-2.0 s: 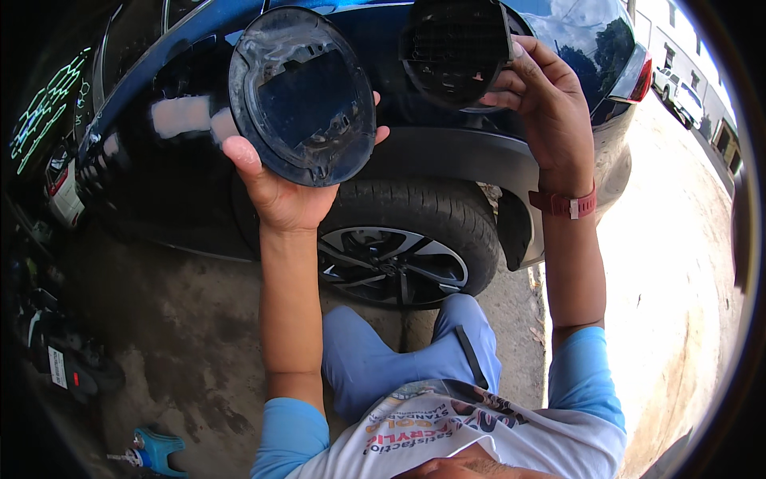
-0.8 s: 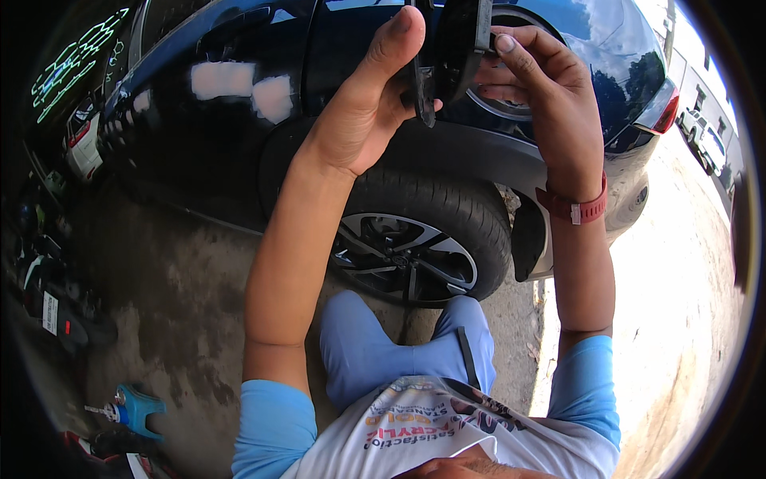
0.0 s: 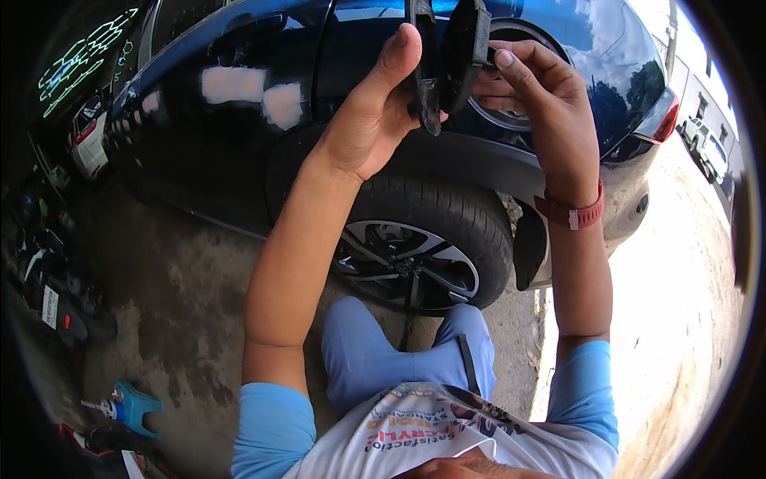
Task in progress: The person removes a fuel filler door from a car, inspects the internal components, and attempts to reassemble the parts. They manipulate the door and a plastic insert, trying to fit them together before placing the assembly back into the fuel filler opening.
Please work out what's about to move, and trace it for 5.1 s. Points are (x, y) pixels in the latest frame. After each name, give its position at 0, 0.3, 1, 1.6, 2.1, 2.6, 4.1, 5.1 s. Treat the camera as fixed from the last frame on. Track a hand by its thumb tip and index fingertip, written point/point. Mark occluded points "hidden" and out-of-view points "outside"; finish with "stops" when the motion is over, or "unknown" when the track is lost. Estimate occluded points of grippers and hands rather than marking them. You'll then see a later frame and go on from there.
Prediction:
dark blue round fuel door cover: (424, 62) (424, 61) (427, 64) (430, 55) (449, 46) (453, 43) (516, 67) (519, 80)
black plastic hinged fuel door insert: (464, 55) (484, 58) (490, 59) (470, 52) (466, 49) (462, 49) hidden hidden
left hand: (390, 30)/(447, 38) (379, 35)/(444, 36) (383, 36)/(447, 38) (407, 79)/(421, 40) (436, 44)/(445, 37) (446, 34)/(454, 41) (506, 69)/(470, 40) (497, 74)/(470, 67)
right hand: (504, 54)/(488, 52) (531, 63)/(514, 56) (539, 66)/(521, 58) (512, 57)/(493, 57) (497, 51)/(480, 53) (485, 52)/(473, 52) (557, 59)/(546, 68) (562, 36)/(545, 43)

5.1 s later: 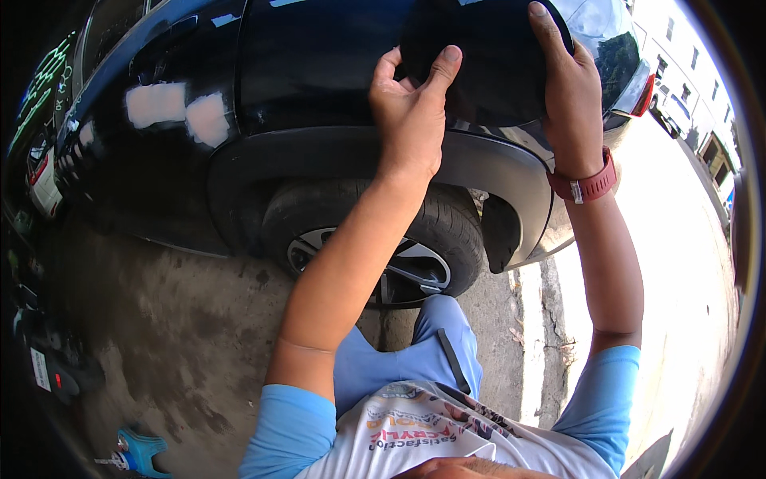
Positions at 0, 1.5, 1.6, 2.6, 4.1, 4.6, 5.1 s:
dark blue round fuel door cover: (485, 57) (476, 52) (472, 51) (467, 61) (396, 5) (401, 3) outside
black plastic hinged fuel door insert: hidden hidden hidden hidden (459, 28) (465, 30) (442, 26)
left hand: (458, 52)/(421, 45) (423, 58)/(383, 28) (421, 58)/(382, 26) (410, 47)/(383, 29) (455, 86)/(420, 22) (455, 92)/(413, 13) (417, 57)/(380, 4)
right hand: (540, 5)/(516, 13) (541, 67)/(559, 62) (539, 67)/(558, 62) (551, 55)/(555, 68) (473, 63)/(457, 30) (488, 65)/(466, 37) (482, 57)/(455, 32)

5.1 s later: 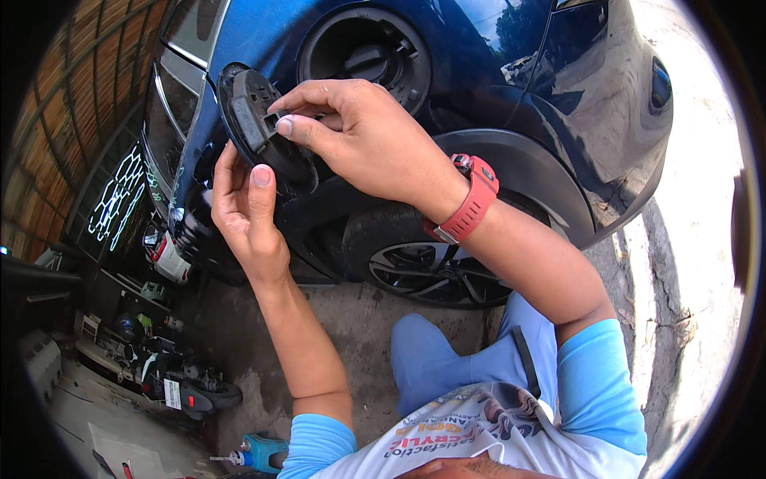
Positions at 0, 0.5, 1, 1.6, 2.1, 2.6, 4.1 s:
dark blue round fuel door cover: (243, 126) (318, 93) (366, 64) (369, 76) stops
left hand: (252, 168)/(239, 135) (350, 145)/(300, 92) (412, 117)/(368, 66) (371, 218)/(338, 198) (434, 343)/(427, 333) (447, 382)/(439, 378) outside
right hand: (289, 127)/(284, 111) outside (415, 35)/outside (432, 25)/outside (519, 352)/(525, 329) (526, 408)/(530, 383) (333, 397)/(339, 387)

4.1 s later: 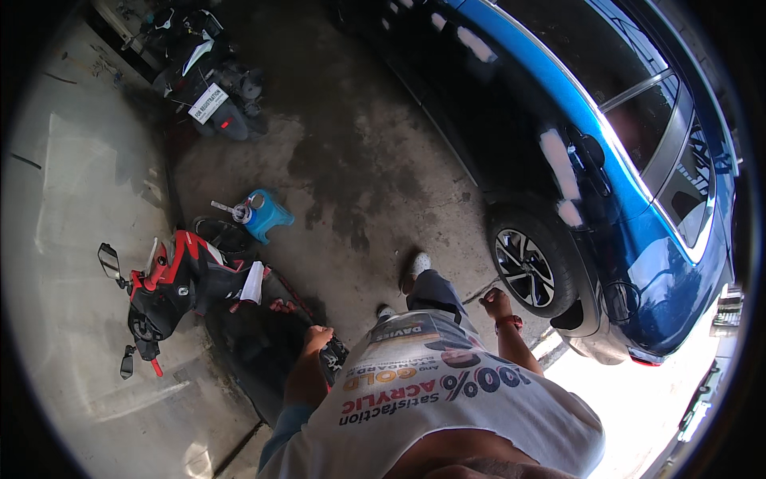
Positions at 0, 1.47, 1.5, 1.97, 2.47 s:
left hand: (332, 326)/(330, 333) (271, 125)/(268, 133) (268, 116)/(265, 124) (267, 98)/(266, 104) (269, 66)/(272, 69)
right hand: (478, 300)/(485, 299) (389, 104)/(400, 110) (386, 104)/(397, 109) (342, 61)/(345, 67) outside

